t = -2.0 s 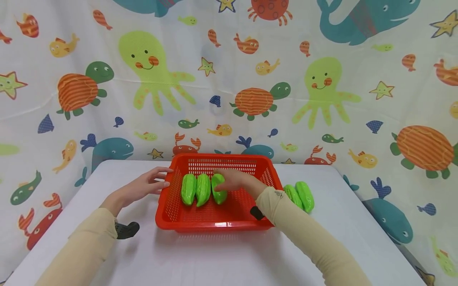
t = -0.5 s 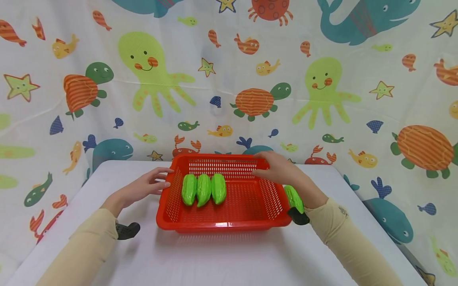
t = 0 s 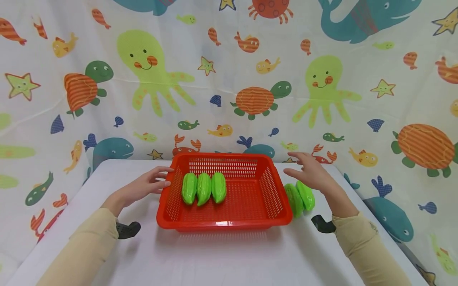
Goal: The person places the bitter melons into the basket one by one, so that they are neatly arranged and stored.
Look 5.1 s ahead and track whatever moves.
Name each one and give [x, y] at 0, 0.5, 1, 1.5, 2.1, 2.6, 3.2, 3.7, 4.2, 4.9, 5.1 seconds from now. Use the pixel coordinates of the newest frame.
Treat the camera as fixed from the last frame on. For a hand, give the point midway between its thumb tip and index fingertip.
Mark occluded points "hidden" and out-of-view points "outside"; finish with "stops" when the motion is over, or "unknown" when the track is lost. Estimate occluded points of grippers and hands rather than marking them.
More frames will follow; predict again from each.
green bitter melon: [306, 195] [306, 195] [306, 195] [305, 196] [305, 196] [307, 194] [307, 179] [298, 172] [283, 170] [268, 171] [263, 172]
right hand: [283, 163] [296, 171] [299, 184] [296, 190] [295, 192] [299, 190] [301, 174] [291, 167] [277, 165] [260, 167] [254, 167]

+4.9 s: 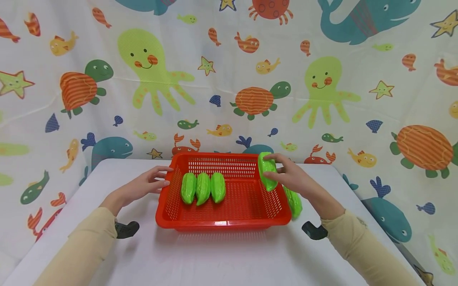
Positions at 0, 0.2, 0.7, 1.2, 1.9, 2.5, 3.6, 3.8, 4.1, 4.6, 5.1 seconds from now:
green bitter melon: [268, 171] [263, 172] [248, 172] [241, 173] [234, 178] [233, 185] stops
right hand: [259, 167] [254, 167] [238, 168] [230, 170] [223, 176] [222, 184] [221, 186] [222, 183] [224, 177] [231, 167] [249, 162]

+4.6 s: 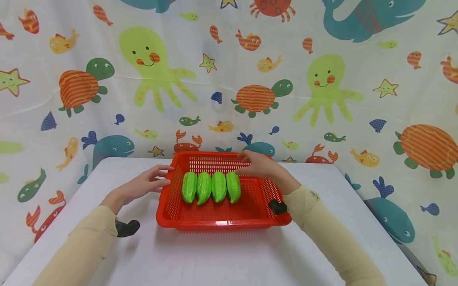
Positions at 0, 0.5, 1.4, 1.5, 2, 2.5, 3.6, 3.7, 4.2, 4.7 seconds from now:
green bitter melon: [294, 196] [294, 196] [294, 196] [294, 196] [294, 196] [294, 196] [290, 199] [290, 199] [291, 195] [294, 177]
right hand: [232, 166] [251, 161] [283, 169] [285, 170] [291, 177] [290, 185] [283, 195] [283, 195] [286, 192] [291, 173]

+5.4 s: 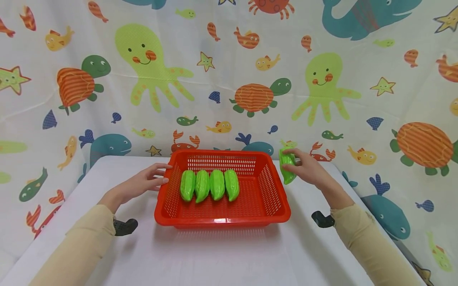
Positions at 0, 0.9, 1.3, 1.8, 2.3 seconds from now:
green bitter melon: [288, 165] [262, 168] [252, 171] [248, 175] [247, 183]
right hand: [279, 160] [251, 165] [242, 167] [237, 172] [236, 179]

